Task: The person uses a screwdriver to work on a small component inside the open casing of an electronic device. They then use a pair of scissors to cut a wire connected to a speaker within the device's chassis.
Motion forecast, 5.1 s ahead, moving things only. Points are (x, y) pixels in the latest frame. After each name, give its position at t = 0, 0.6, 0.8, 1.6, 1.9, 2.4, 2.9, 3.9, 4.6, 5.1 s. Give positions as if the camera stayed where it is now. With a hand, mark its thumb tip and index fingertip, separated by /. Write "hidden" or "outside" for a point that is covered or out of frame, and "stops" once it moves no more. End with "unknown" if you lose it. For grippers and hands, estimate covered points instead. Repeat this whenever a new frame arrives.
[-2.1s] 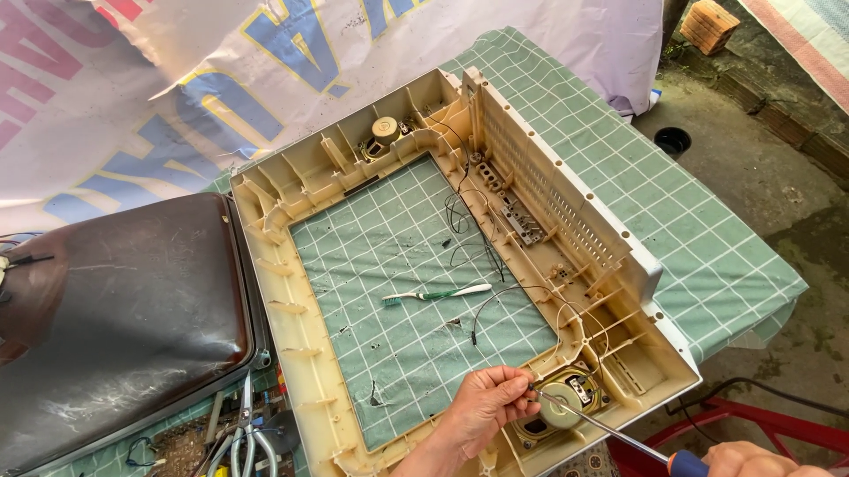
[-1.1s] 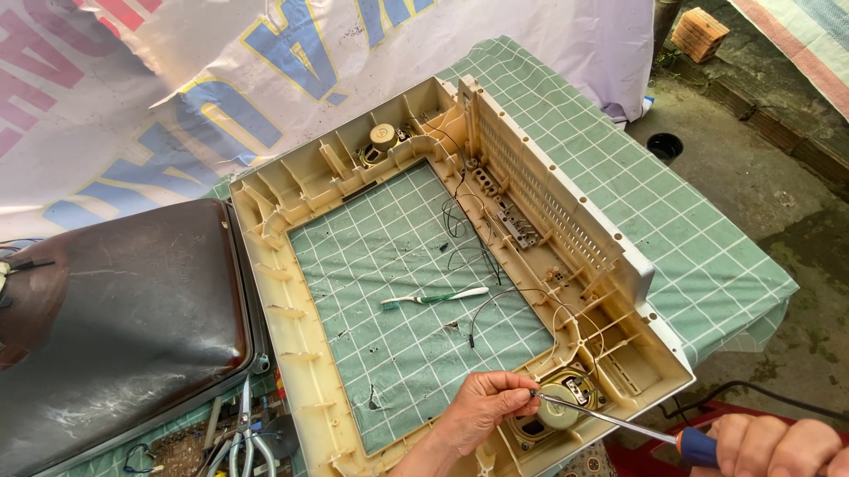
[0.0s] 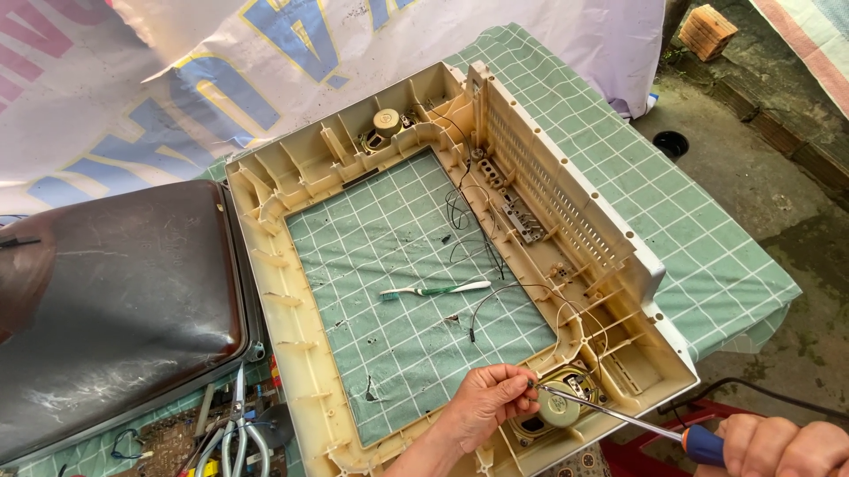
blue and orange screwdriver: (679, 439) (674, 439) (677, 439) (659, 437) (645, 424) (648, 422) (669, 428) (655, 380) (652, 362) (646, 363)
small screw: (535, 384) (534, 388) (534, 389) (515, 373) (505, 363) (506, 361) (517, 368) hidden hidden hidden
left hand: (527, 382)/(536, 379) (529, 381)/(537, 386) (528, 381)/(536, 385) (512, 366)/(518, 364) (499, 358)/(505, 351) (501, 358)/(507, 347) (492, 350)/(512, 352) (507, 366)/(519, 361) (598, 392)/(590, 340) (659, 384)/(642, 351)
right hand: outside outside outside (752, 462)/(728, 445) (786, 451)/(724, 425) (781, 473)/(768, 435) outside/(810, 449) (677, 386)/(698, 368) (659, 373)/(696, 341) (649, 377)/(685, 343)

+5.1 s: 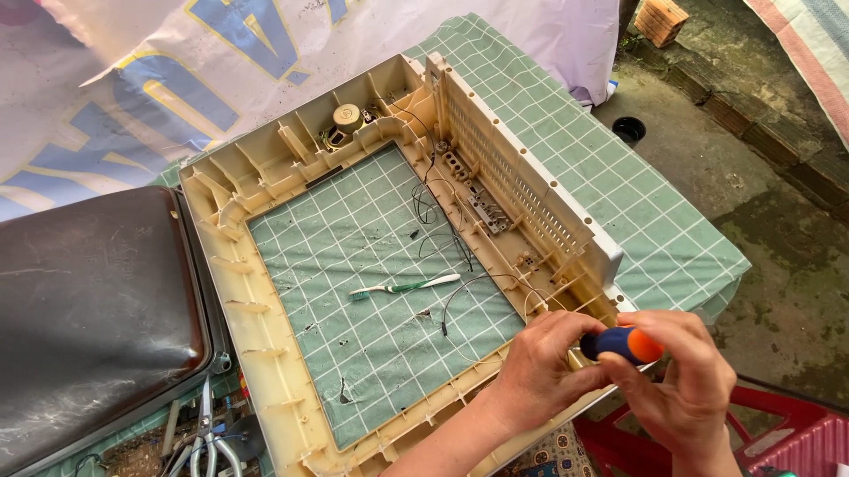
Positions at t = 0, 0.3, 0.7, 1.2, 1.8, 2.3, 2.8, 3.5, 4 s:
left hand: (616, 365)/(599, 334) (605, 359)/(601, 332) (604, 361)/(603, 336) (615, 369)/(608, 333) (618, 373)/(615, 341) (605, 366)/(601, 333) (590, 364)/(599, 332) (597, 360)/(599, 334) (606, 349)/(600, 321)
right hand: (606, 359)/(638, 323) (627, 360)/(615, 321) (614, 371)/(624, 322) (616, 374)/(630, 328) (595, 381)/(631, 328) (599, 383)/(616, 319) (596, 376)/(622, 325) (608, 367)/(627, 304) (620, 354)/(624, 296)

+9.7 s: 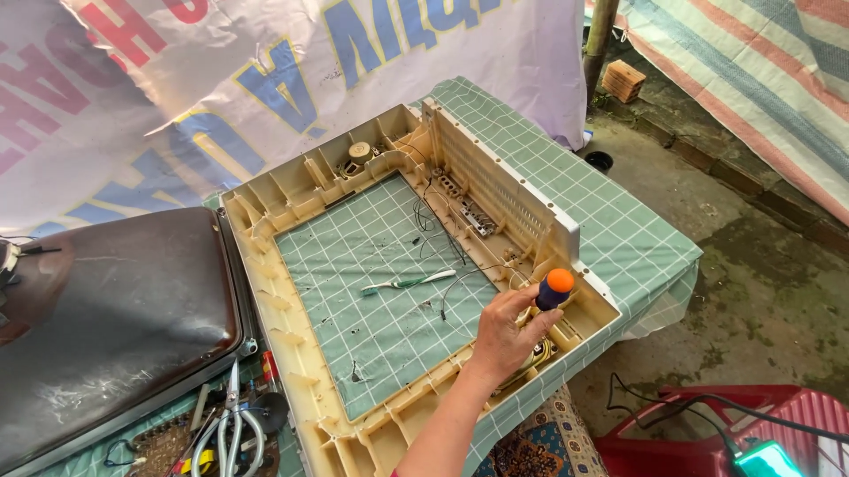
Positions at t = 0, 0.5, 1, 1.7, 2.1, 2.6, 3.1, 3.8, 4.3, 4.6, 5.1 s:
blue and orange screwdriver: (548, 297) (558, 294) (562, 295) (561, 284) (556, 275) (563, 275) (563, 272) (567, 278) (563, 277) (569, 283) (573, 278)
left hand: (559, 316)/(554, 291) (563, 314)/(555, 289) (567, 313)/(560, 289) (557, 306)/(558, 273) (558, 292)/(552, 275) (566, 289)/(558, 276) (564, 290)/(558, 273) (561, 292)/(556, 280) (561, 296)/(554, 279) stops

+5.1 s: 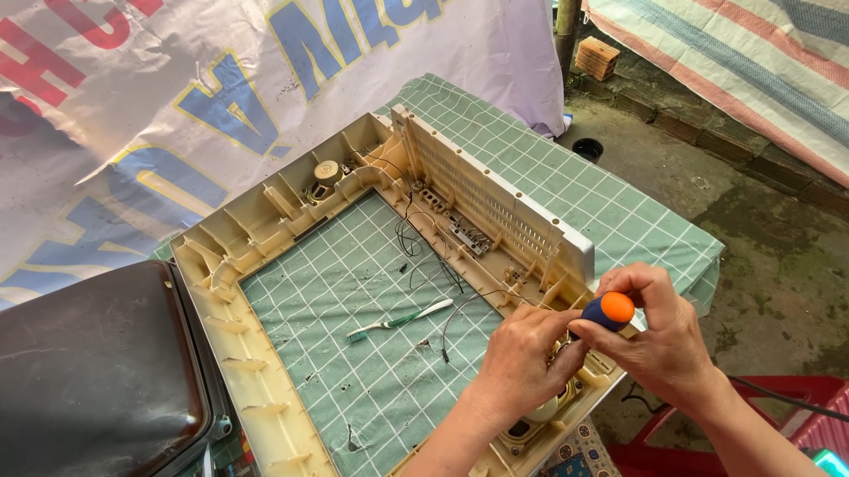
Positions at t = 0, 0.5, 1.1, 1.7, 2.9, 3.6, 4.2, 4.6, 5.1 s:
blue and orange screwdriver: (597, 315) (590, 324) (578, 318) (588, 317) (579, 324) (588, 324) (605, 328) (602, 312) (599, 323)
green and white toothbrush: (399, 321) (399, 321) (399, 321) (399, 321) (399, 321) (407, 321) (401, 242) (414, 240) (331, 271)
thin black wire: (410, 242) (410, 242) (410, 242) (410, 242) (410, 242) (410, 242) (410, 242) (418, 258) (367, 290)
left hand: (581, 342)/(579, 315) (589, 345)/(579, 318) (585, 340)/(565, 326) (584, 346)/(568, 339) (522, 340)/(523, 304) (410, 325)/(418, 323) (427, 245)/(394, 243) (416, 249)/(418, 252) (349, 267)/(348, 274)
right hand: (577, 329)/(612, 289) (576, 334)/(583, 304) (573, 338)/(573, 292) (560, 313)/(569, 312) (549, 326)/(537, 309) (563, 325)/(550, 307) (581, 332)/(562, 310) (569, 320)/(558, 302) (577, 320)/(562, 301)

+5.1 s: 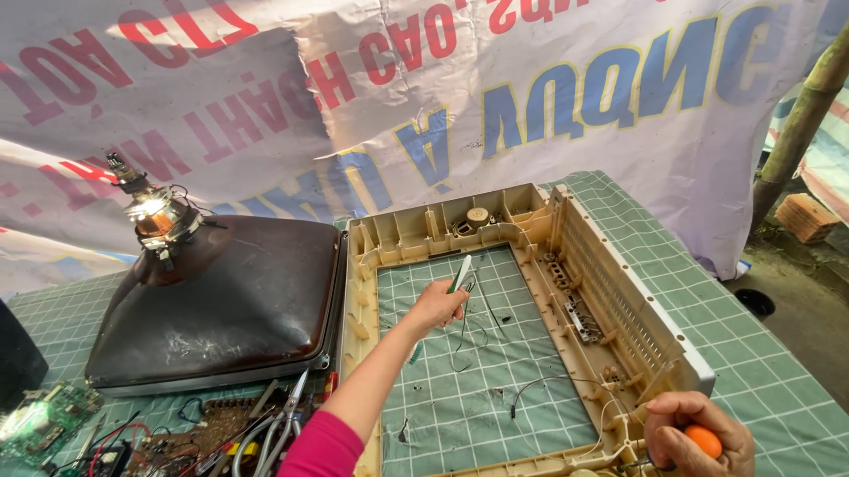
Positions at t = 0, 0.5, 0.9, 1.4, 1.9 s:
blue and orange screwdriver: (683, 447) (679, 452) (672, 452) (670, 457) (669, 462)
green and white toothbrush: (452, 289) (439, 360) (415, 461) (297, 414) (310, 429)
thin black wire: (471, 318) (492, 305) stops
left hand: (465, 294)/(462, 299) (456, 374)/(453, 382) (443, 475)/outside (306, 427)/(319, 398) (324, 442)/(315, 405)

